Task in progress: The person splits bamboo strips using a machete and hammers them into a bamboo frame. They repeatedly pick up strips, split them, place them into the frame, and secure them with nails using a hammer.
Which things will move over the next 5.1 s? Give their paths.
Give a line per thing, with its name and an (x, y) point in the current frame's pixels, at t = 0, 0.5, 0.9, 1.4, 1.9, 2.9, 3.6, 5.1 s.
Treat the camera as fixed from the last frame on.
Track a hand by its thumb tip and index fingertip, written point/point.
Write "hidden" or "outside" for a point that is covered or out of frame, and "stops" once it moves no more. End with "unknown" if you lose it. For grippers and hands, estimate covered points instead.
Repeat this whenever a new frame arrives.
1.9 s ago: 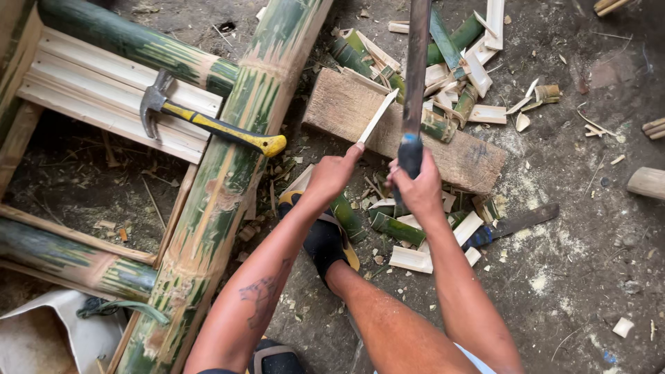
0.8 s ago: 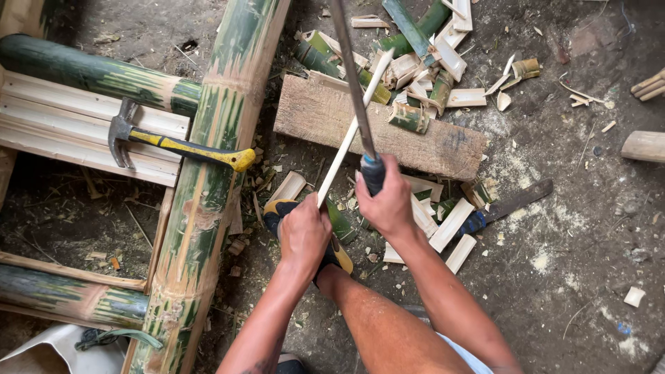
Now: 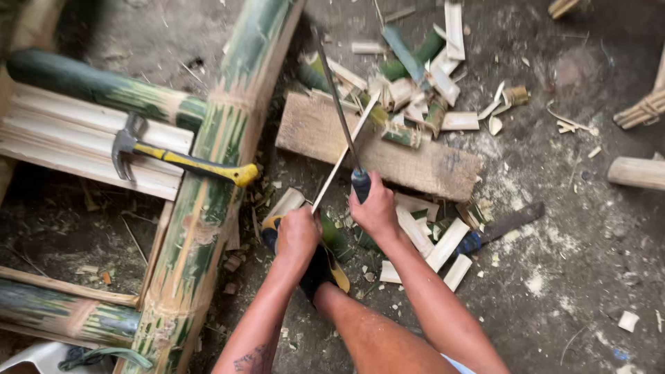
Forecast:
machete with dark wrapped handle: (339, 109) (338, 100) (344, 94) (352, 109) (354, 107) (321, 101) stops
yellow and black claw hammer: (179, 159) (179, 159) (179, 159) (179, 159) (179, 159) (141, 179) (113, 166) outside
split bamboo slat: (343, 156) (336, 149) (343, 146) (345, 151) (315, 209) outside (50, 207) outside
left hand: (318, 201)/(313, 204) (315, 194)/(312, 196) (317, 193)/(318, 191) (322, 202)/(319, 203) (336, 216)/(332, 228) (64, 231)/(85, 205) (110, 192)/(93, 169) (41, 364)/(53, 366)
right hand: (352, 173)/(362, 159) (351, 175)/(361, 159) (358, 172)/(368, 160) (361, 175)/(371, 165) (361, 184)/(369, 163) (190, 193)/(189, 161) (164, 192)/(181, 179) outside/(88, 360)

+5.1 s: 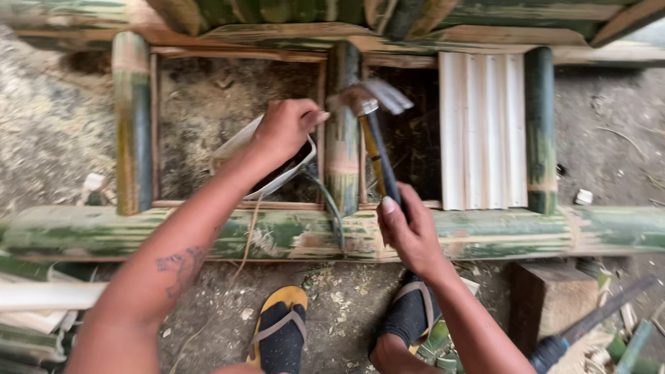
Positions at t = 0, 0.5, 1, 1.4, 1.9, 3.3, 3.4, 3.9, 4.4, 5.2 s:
yellow and black claw hammer: (378, 156) (524, 130) (497, 101) (489, 87) (500, 103) (538, 95) (508, 94) (500, 79) (482, 83) (334, 176)
split bamboo slat: (452, 131) (471, 131) (476, 116) (474, 108) (478, 113) (475, 119) (478, 118) (476, 120) (476, 120) (486, 141)
left hand: (324, 116)/(314, 121) (447, 86)/(445, 91) (457, 50)/(456, 49) (457, 53)/(455, 52) (473, 75)/(433, 63) (474, 85)/(459, 92) (472, 91)/(461, 94) (477, 84)/(453, 94) (474, 90)/(458, 101) (286, 151)/(284, 149)
right hand: (386, 202)/(380, 195) (516, 165)/(499, 164) (505, 122)/(491, 139) (495, 105)/(487, 122) (504, 125)/(491, 140) (520, 117)/(504, 122) (498, 117)/(491, 125) (504, 106)/(495, 118) (490, 112)/(490, 123) (355, 210)/(361, 217)

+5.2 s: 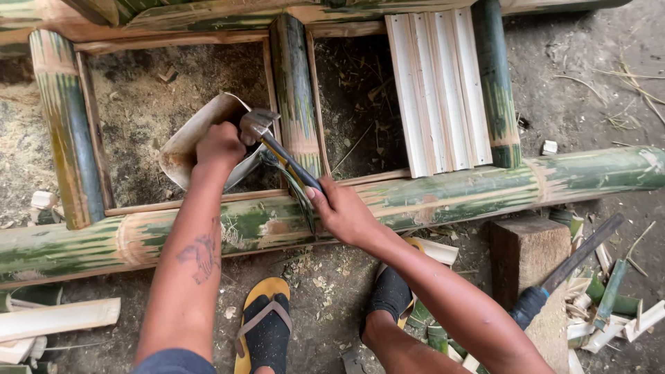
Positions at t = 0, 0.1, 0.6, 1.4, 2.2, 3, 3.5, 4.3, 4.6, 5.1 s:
yellow and black claw hammer: (288, 161) (290, 166) (320, 165) (494, 209) (508, 240) (466, 200) (479, 199) (334, 295) stops
split bamboo slat: (408, 97) (408, 97) (408, 97) (439, 97) (432, 93) (419, 91) (425, 82) (425, 82) hidden hidden
left hand: (237, 144)/(235, 142) (234, 136)/(233, 141) (250, 125)/(242, 135) (438, 165)/(437, 166) (417, 143)/(450, 122) (413, 141)/(445, 124) (405, 140)/(440, 114) (160, 302)/(157, 287) (132, 341)/(125, 335) (79, 341)/(100, 339)
right hand: (308, 190)/(317, 196) (310, 193)/(320, 197) (336, 195)/(342, 206) (480, 242)/(473, 252) (476, 248)/(476, 242) (463, 237)/(470, 236) (470, 224)/(479, 220) (160, 318)/(155, 311) (126, 365)/(123, 354) (124, 365)/(128, 357)

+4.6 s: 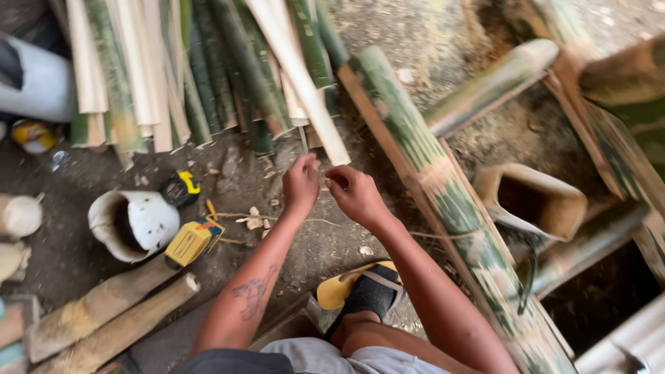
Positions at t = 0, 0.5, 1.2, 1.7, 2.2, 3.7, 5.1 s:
long split bamboo slat: hidden hidden hidden hidden (230, 74) (405, 106) (654, 329)
left hand: (313, 164)/(311, 155) (279, 112)/(270, 122) (257, 109)/(252, 104) (215, 118)/(192, 141) (263, 127)/(235, 133) (361, 192)/(365, 195) (626, 320)/(606, 307)
right hand: (328, 182)/(329, 173) (310, 174)/(307, 170) (302, 171)/(301, 169) (294, 195)/(293, 189) (300, 209)/(299, 204) (378, 168)/(384, 160) outside

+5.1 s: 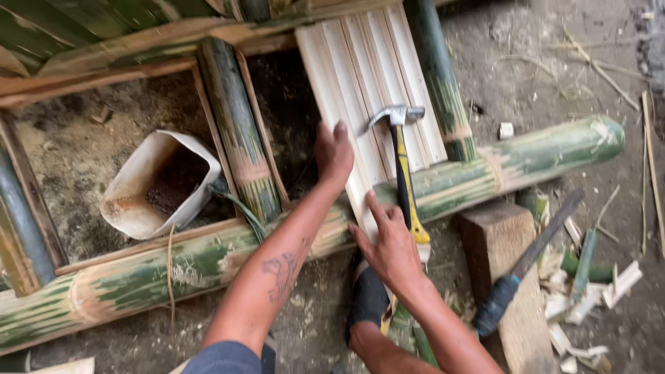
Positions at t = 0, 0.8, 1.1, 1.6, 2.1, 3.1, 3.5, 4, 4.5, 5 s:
machete with dark wrapped handle: (532, 258) (532, 258) (532, 258) (532, 258) (532, 258) (575, 293) (569, 262) (560, 254) (599, 290) (607, 296)
long split bamboo slat: (338, 125) (339, 125) (337, 127) (339, 126) (341, 127) (542, 264) (531, 262) (539, 264) (535, 281) (537, 290)
left hand: (342, 126)/(336, 130) (340, 121)/(320, 120) (341, 125)/(327, 129) (351, 167)/(366, 145) (344, 191)/(368, 157) (520, 269)/(473, 276) (516, 270)/(472, 266) (523, 272)/(478, 271) (464, 290)/(465, 282) (465, 286)/(461, 280)
right hand: (351, 230)/(371, 189) (354, 229)/(372, 193) (351, 230)/(368, 196) (352, 225)/(368, 192) (354, 225)/(370, 193) (518, 305)/(517, 305) (518, 305)/(534, 299) (505, 300)/(520, 297) (526, 313)/(534, 315) (526, 316)/(534, 317)

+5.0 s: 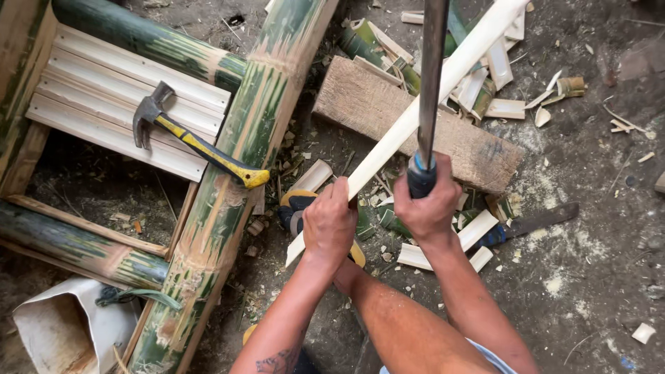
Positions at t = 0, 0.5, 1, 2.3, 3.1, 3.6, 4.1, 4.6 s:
machete with dark wrapped handle: (430, 83) (442, 83) (444, 89) (415, 95) (421, 117) stops
yellow and black claw hammer: (193, 141) (193, 141) (193, 141) (193, 141) (193, 141) (190, 172) (135, 231) (106, 336)
long split bamboo slat: (400, 132) (413, 132) (414, 128) (347, 173) (100, 242) (106, 207) (69, 243) (60, 290)
left hand: (345, 196)/(341, 193) (343, 196)/(342, 196) (338, 194)/(338, 192) (348, 193)/(333, 196) (147, 201)/(145, 212) (123, 173)/(125, 194) (93, 206)/(104, 224) (153, 331)/(151, 330)
right hand: (398, 170)/(408, 162) (404, 172)/(411, 166) (402, 173)/(410, 165) (389, 179)/(398, 174) (195, 192)/(192, 163) (194, 198)/(177, 164) (142, 277)/(147, 254) (105, 357)/(134, 335)

